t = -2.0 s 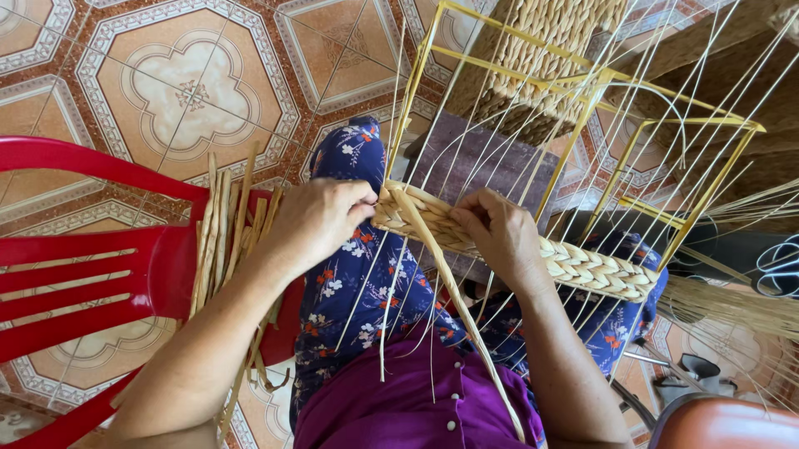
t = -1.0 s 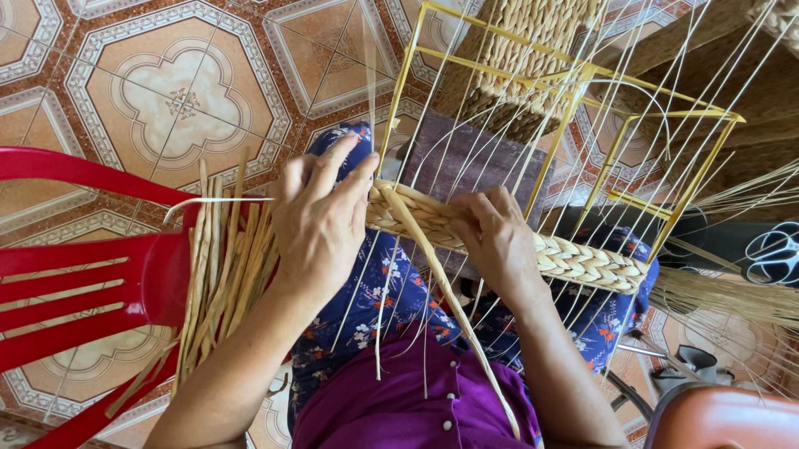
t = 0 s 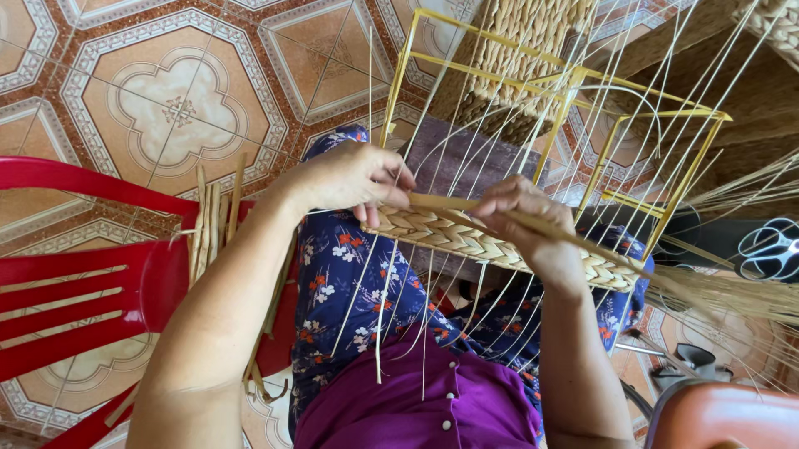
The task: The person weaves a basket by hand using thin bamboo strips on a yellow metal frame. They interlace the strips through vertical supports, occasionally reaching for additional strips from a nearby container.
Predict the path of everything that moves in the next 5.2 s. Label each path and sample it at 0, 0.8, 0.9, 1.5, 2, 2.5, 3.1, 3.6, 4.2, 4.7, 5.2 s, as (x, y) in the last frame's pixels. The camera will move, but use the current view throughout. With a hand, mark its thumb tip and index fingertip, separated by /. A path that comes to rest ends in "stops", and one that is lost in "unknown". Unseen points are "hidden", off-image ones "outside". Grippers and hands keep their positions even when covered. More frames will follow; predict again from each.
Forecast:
tan weaving strand: (537, 224) (534, 226) (516, 236) (516, 237) (498, 253) (474, 214) (449, 165) (517, 231) (544, 148) (545, 221) (512, 236)
left hand: (402, 198)/(408, 191) (404, 191)/(412, 194) (415, 196)/(421, 192) (419, 198)/(424, 187) (418, 188)/(418, 196) (424, 200)/(430, 195) (428, 181)/(430, 185) (402, 148)/(405, 150) (446, 189)/(437, 190) (448, 195)/(446, 199) (448, 168)/(453, 172)
right hand: (481, 217)/(476, 212) (460, 199)/(475, 170) (469, 216)/(479, 194) (461, 205)/(465, 194) (443, 197)/(448, 209) (472, 211)/(464, 201) (457, 188)/(459, 176) (489, 220)/(495, 209) (478, 203)/(472, 195) (477, 180)/(472, 180) (505, 237)/(512, 231)

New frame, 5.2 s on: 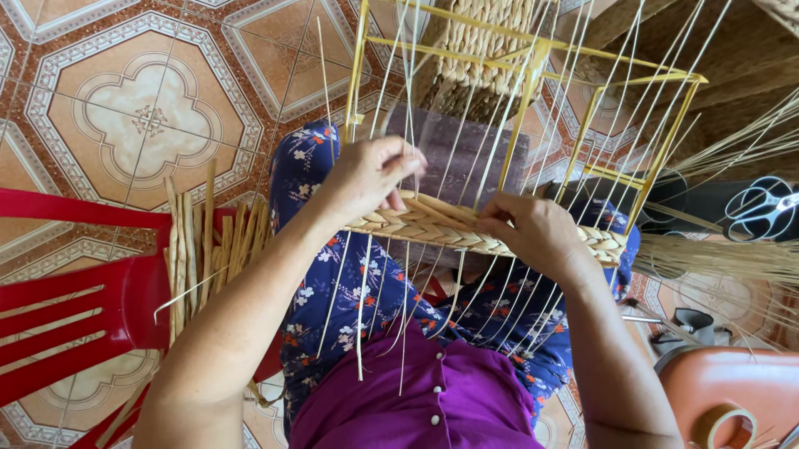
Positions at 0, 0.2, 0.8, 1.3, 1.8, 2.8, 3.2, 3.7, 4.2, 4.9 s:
yellow metal basket frame with woven band: (504, 170) (504, 169) (505, 172) (506, 171) (501, 178) (495, 183) (493, 172) (493, 172) (503, 166) (502, 165)
tan weaving strand: (487, 224) (489, 221) (513, 252) (506, 249) (484, 241) (473, 243) (483, 248) (483, 248) (503, 245) (518, 248)
tan weaving strand: hidden hidden hidden hidden hidden (172, 222) (364, 303) (602, 332) (579, 252) (587, 247)
left hand: (414, 161)/(421, 164) (402, 170)/(406, 158) (425, 191)/(427, 192) (441, 189)/(445, 195) (257, 124)/(270, 102) (171, 237)/(182, 236) (301, 347)/(312, 350) (469, 274)/(463, 256) (439, 195)/(435, 189) (426, 216)/(432, 198)
right hand: (480, 226)/(487, 219) (487, 213)/(491, 200) (451, 187)/(450, 183) (462, 210)/(472, 201) (497, 217)/(495, 202) (518, 233)/(513, 219) (486, 298)/(488, 253) (704, 308)/(682, 288) (494, 227)/(498, 220) (441, 203)/(444, 195)

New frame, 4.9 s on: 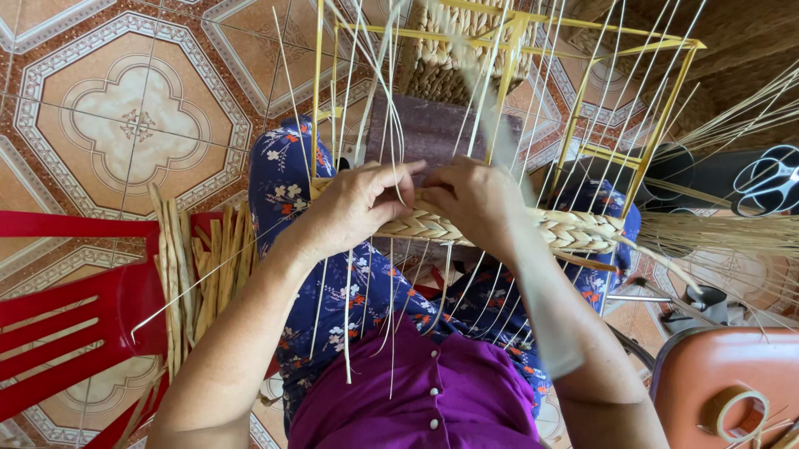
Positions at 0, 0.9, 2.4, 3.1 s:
tan weaving strand: (506, 237) (504, 137) (500, 204) (501, 208)
tan weaving strand: (581, 231) (564, 250) (619, 210) (588, 114)
left hand: (410, 208)/(415, 190) (427, 188)/(428, 188) (451, 203)/(456, 201) (443, 191)/(448, 194)
right hand: (427, 194)/(431, 185) (462, 163)/(460, 152) (469, 198)/(479, 194) (454, 201)/(462, 191)

